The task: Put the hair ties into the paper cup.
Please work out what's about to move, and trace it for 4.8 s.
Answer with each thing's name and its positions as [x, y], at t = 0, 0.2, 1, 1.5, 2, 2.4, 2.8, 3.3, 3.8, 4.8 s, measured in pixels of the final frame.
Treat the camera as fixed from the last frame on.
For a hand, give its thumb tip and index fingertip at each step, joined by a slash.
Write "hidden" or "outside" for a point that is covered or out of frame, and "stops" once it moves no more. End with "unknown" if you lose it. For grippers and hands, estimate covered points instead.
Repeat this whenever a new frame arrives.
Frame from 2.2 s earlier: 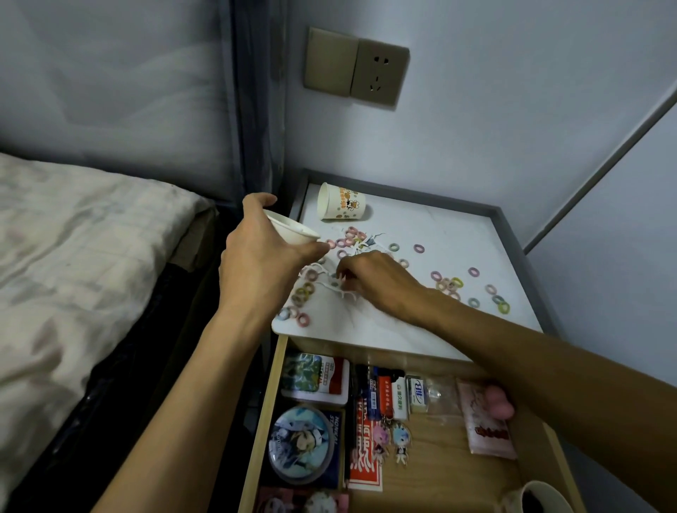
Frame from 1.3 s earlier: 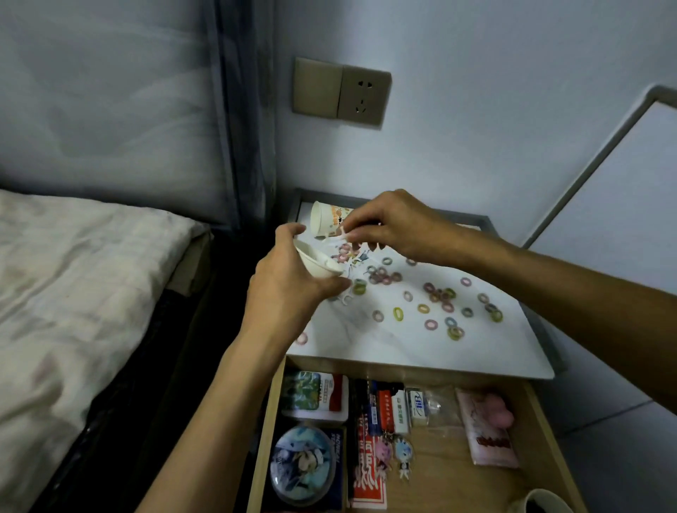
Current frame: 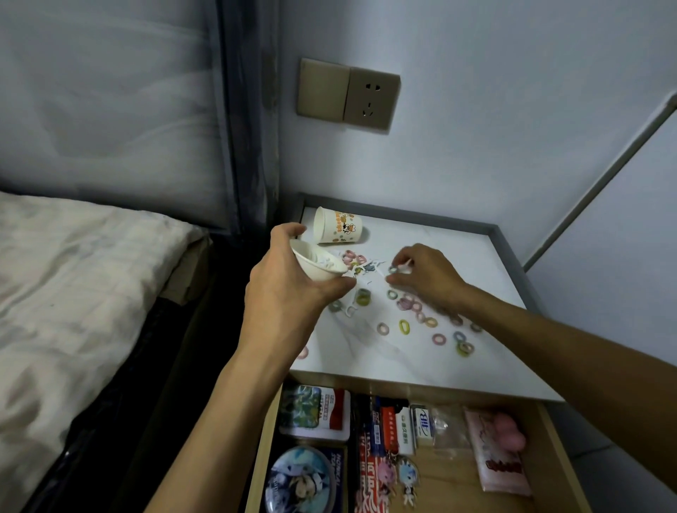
white paper cup: [317, 263] [310, 261] [317, 261] [322, 261] [331, 267] [320, 261] [307, 258] [314, 259] [319, 258] [308, 257]
white floss pick: [379, 267] [374, 265] [396, 250] [402, 259] [333, 248] hidden hidden hidden hidden hidden
white floss pick: hidden hidden [365, 270] [365, 270] [365, 270] [365, 270] [359, 272] [389, 278] [385, 283] [373, 266]
left hand: [358, 276]/[305, 220] [349, 274]/[296, 219] [356, 275]/[305, 218] [361, 276]/[310, 218] [371, 282]/[321, 222] [359, 277]/[309, 220] [346, 271]/[293, 215] [353, 273]/[301, 217] [357, 271]/[305, 216] [348, 269]/[294, 215]
right hand: [385, 278]/[392, 268] [374, 279]/[373, 256] [400, 253]/[398, 260] [408, 261]/[401, 256] [338, 245]/[329, 242] [365, 219]/[359, 217] [359, 276]/[362, 271] [388, 267]/[391, 269] [372, 292]/[397, 284] [375, 271]/[388, 271]

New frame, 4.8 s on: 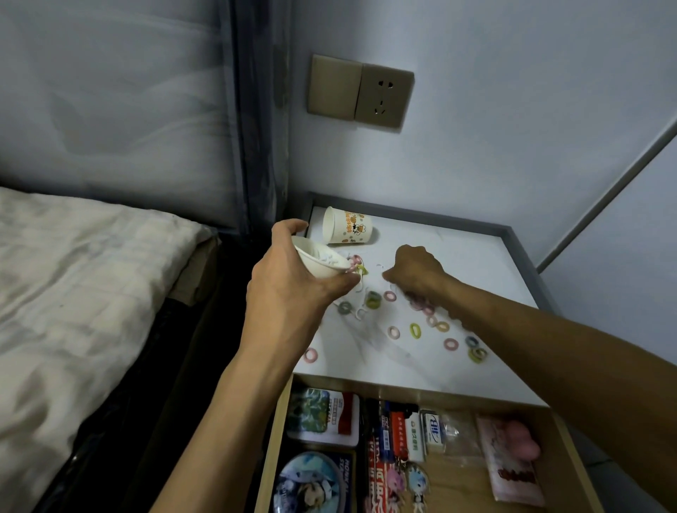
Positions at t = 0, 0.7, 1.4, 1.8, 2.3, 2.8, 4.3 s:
white paper cup: [320, 259] [319, 261] [319, 256] [295, 251] [300, 253] [308, 251] [301, 253]
white floss pick: hidden [365, 280] [365, 280] [357, 277] [379, 261] [390, 251] [366, 268]
left hand: [362, 273]/[306, 216] [360, 274]/[305, 216] [358, 271]/[303, 214] [340, 264]/[281, 209] [345, 265]/[287, 209] [350, 264]/[292, 207] [344, 264]/[285, 211]
right hand: [386, 273]/[399, 273] [402, 262]/[402, 258] [347, 220]/[339, 218] [361, 277]/[353, 273] [387, 261]/[388, 263] [391, 261]/[392, 257] [365, 273]/[377, 269]

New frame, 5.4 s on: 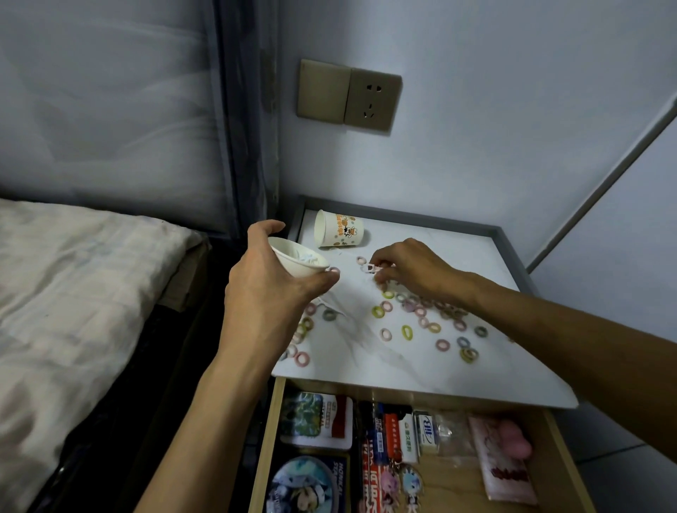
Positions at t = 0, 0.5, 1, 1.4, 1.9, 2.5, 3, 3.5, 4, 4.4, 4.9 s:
white paper cup: [298, 259] [307, 263] [304, 260] [284, 255] [277, 253] [254, 250] [252, 251] [250, 249] [252, 251] [262, 255] [346, 280]
white floss pick: [371, 268] [368, 240] hidden hidden hidden hidden hidden hidden hidden hidden hidden
white floss pick: [372, 271] [361, 245] hidden hidden hidden hidden hidden hidden hidden hidden hidden
white floss picks: [327, 307] [327, 307] [327, 307] [327, 307] [327, 307] [327, 307] [327, 307] [278, 311] [295, 312] [327, 268] [363, 266]
left hand: [340, 271]/[282, 217] [347, 276]/[291, 219] [343, 272]/[289, 220] [330, 266]/[270, 214] [325, 263]/[262, 211] [300, 254]/[236, 210] [298, 254]/[235, 209] [296, 253]/[232, 208] [298, 254]/[234, 209] [307, 261]/[248, 212] [383, 307]/[343, 240]
right hand: [374, 276]/[374, 272] [373, 242]/[372, 253] [316, 218]/[308, 216] [343, 252]/[351, 252] [338, 259]/[344, 254] [321, 298]/[324, 293] [334, 296]/[342, 297] [294, 302]/[291, 305] [307, 308]/[309, 303] [328, 270]/[333, 274] [343, 274]/[325, 262]

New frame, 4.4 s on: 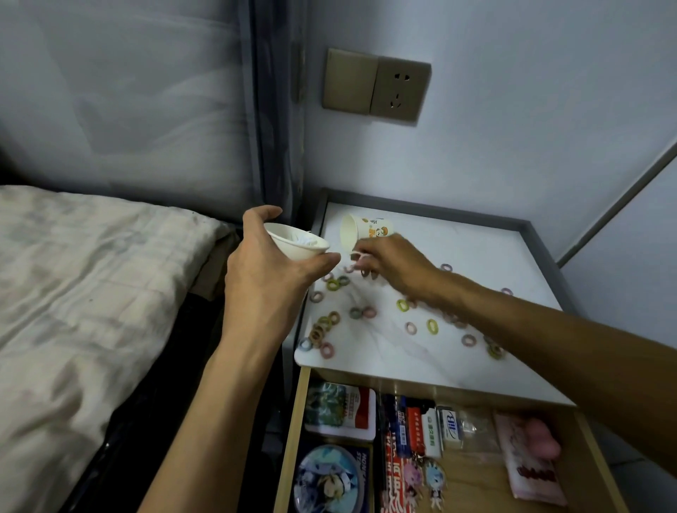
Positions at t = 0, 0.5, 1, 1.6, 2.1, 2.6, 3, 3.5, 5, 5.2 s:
white paper cup: [296, 244] [375, 270] [457, 322] [502, 376] [519, 475] outside outside stops
paper cup with orange cartoon print: [365, 230] [365, 230] [365, 230] [365, 230] [365, 230] [365, 230] [365, 230] [365, 230] [428, 325] [400, 325]
white floss picks: [358, 259] [385, 251] hidden hidden hidden hidden hidden hidden hidden hidden
left hand: [339, 252]/[280, 203] [415, 299]/[375, 231] [502, 363]/[459, 270] [561, 443]/[498, 342] [494, 461]/[516, 472] outside outside/[525, 498] [432, 343]/[430, 329] [510, 338]/[435, 271] [476, 329]/[406, 267]
right hand: [354, 262]/[359, 267] [374, 265]/[356, 253] [452, 321]/[455, 312] [517, 377]/[509, 383] [533, 456]/[531, 455] [559, 452]/[548, 436] [553, 452]/[542, 431] [478, 382]/[465, 360] [447, 352]/[451, 309] [480, 333]/[480, 297]

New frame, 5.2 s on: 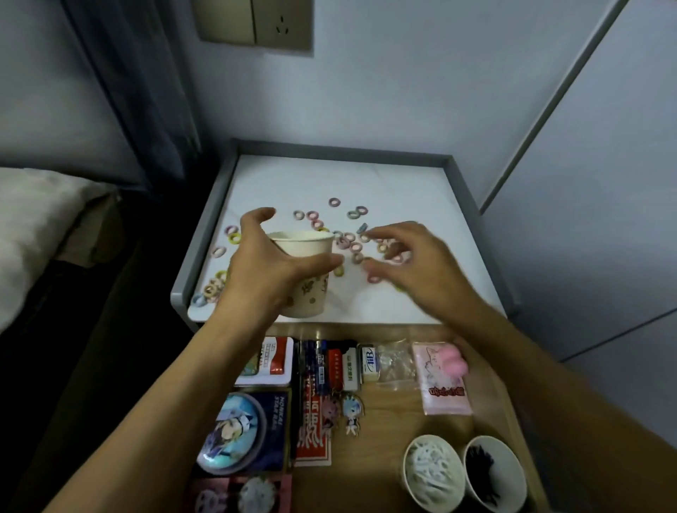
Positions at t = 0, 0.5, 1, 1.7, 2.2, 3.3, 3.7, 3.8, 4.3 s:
paper cup with orange cartoon print: [303, 271] [321, 286] [332, 280] [328, 275] [338, 273] [337, 269] [340, 271] [340, 271] [346, 277]
bunch of pastel hair ties: [443, 254] [436, 249] [407, 237] hidden hidden hidden hidden hidden hidden
bunch of pastel hair ties: [401, 282] [401, 282] [401, 282] [401, 282] [401, 282] [402, 283] [397, 272] [400, 267] [349, 256]
left hand: [341, 259]/[279, 205] [355, 291]/[303, 220] [363, 303]/[319, 217] [357, 297]/[312, 212] [367, 292]/[320, 213] [364, 293]/[318, 211] [366, 296]/[322, 214] stops
right hand: [364, 265]/[368, 231] [424, 253]/[429, 247] [402, 231]/[397, 227] [404, 244]/[410, 225] [393, 256]/[391, 255] [391, 279]/[392, 255] [392, 277]/[389, 272] [395, 271]/[392, 267] [352, 255]/[337, 235]

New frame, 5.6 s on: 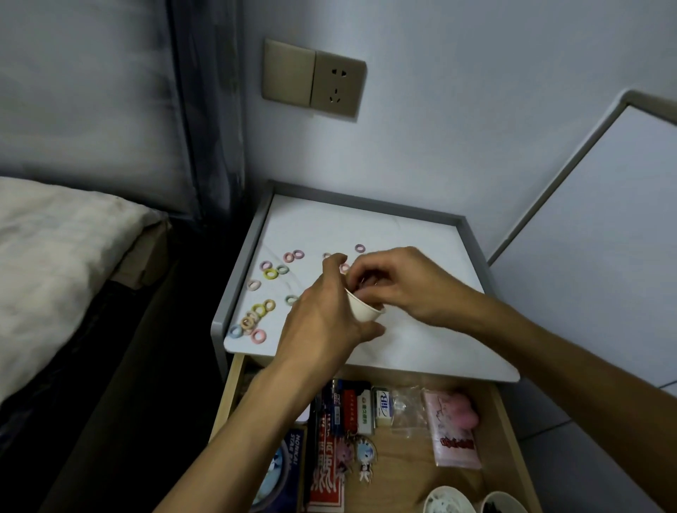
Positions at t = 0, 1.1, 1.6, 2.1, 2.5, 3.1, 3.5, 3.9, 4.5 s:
paper cup with orange cartoon print: [360, 305] [328, 290] [335, 289] [335, 287] [311, 273] [310, 275] [322, 279] [315, 271] [315, 273]
bunch of pastel hair ties: hidden [337, 262] [337, 262] [337, 262] [337, 262] [340, 266] [309, 251] hidden hidden
bunch of pastel hair ties: hidden [363, 292] [363, 292] [363, 292] [363, 292] [363, 292] [363, 292] [363, 292] [347, 281]
left hand: [386, 325]/[347, 249] [358, 312]/[313, 236] [364, 309]/[318, 235] [361, 307]/[315, 230] [343, 290]/[293, 217] [342, 291]/[293, 222] [347, 291]/[301, 223] [344, 288]/[296, 219] [341, 290]/[295, 222]
right hand: [357, 294]/[346, 290] [381, 286]/[373, 279] [385, 279]/[384, 277] [345, 256]/[329, 246] [347, 250]/[356, 246] [341, 271]/[341, 271] [318, 267]/[303, 259] [352, 280]/[354, 270] [352, 283]/[347, 287]

